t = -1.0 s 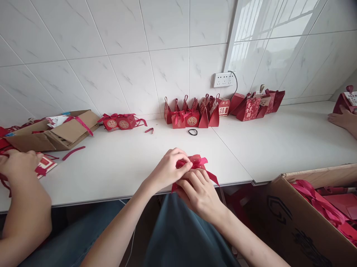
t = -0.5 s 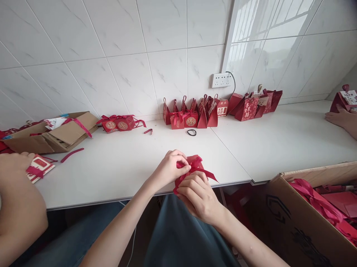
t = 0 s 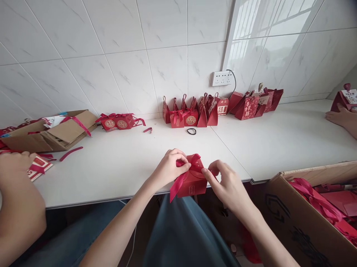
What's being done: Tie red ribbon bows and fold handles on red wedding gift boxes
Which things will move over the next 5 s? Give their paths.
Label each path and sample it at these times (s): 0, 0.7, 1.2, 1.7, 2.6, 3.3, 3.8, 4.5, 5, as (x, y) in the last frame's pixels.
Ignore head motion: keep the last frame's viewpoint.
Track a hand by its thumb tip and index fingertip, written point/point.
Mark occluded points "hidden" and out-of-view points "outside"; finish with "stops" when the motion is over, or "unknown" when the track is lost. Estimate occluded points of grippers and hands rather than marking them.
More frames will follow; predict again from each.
left hand: (190, 164)/(188, 168) (182, 156)/(179, 157) (180, 159)/(170, 170) (179, 157)/(174, 167) (177, 162)/(171, 173) (177, 160)/(172, 169) (191, 168)/(191, 170) (188, 164)/(185, 163) (181, 161)/(172, 172)
right hand: (205, 170)/(211, 175) (216, 151)/(218, 166) (195, 155)/(206, 164) (200, 157)/(209, 168) (202, 154)/(208, 166) (184, 185)/(176, 185) (181, 188)/(178, 189) (210, 169)/(217, 183) (193, 155)/(202, 164)

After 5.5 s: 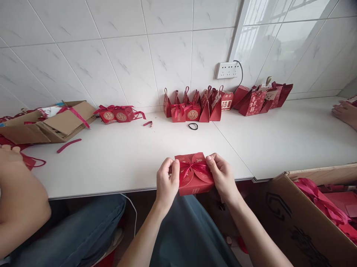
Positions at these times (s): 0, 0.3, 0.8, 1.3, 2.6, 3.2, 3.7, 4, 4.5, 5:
red gift box with ribbon bow: (194, 174) (194, 173) (198, 170) (214, 176) outside outside (356, 190) (335, 193) (320, 187) (326, 186)
left hand: (178, 160)/(172, 174) (172, 157)/(171, 171) (186, 166)/(185, 169) (218, 197)/(228, 202) (220, 165)/(217, 158) stops
right hand: (207, 155)/(209, 167) (213, 162)/(207, 157) (199, 187)/(212, 148) (212, 192)/(246, 154) outside unknown

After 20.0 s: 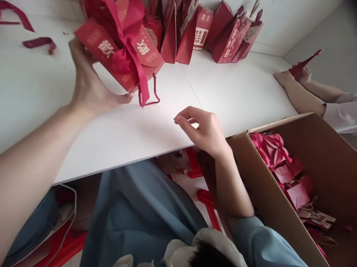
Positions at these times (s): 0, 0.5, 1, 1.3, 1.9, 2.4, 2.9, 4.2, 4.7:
red gift box with ribbon bow and cord handle: (122, 49) (123, 65) (114, 67) (109, 49) (106, 60) (108, 61) (115, 67) (116, 72) (100, 66)
left hand: (134, 89)/(88, 43) (132, 96)/(91, 39) (109, 93)/(65, 26) (82, 56)/(75, 41) (74, 44)/(79, 44) (80, 50)/(78, 47) (80, 48)/(91, 69) (59, 37)/(59, 40) (64, 47)/(65, 64)
right hand: (179, 118)/(175, 123) (161, 67)/(160, 68) (124, 60)/(122, 56) (115, 62)/(130, 43) (118, 69)/(131, 70) (124, 62)/(136, 73) (123, 91)/(133, 35) (130, 94)/(121, 34) (128, 63)/(135, 69)

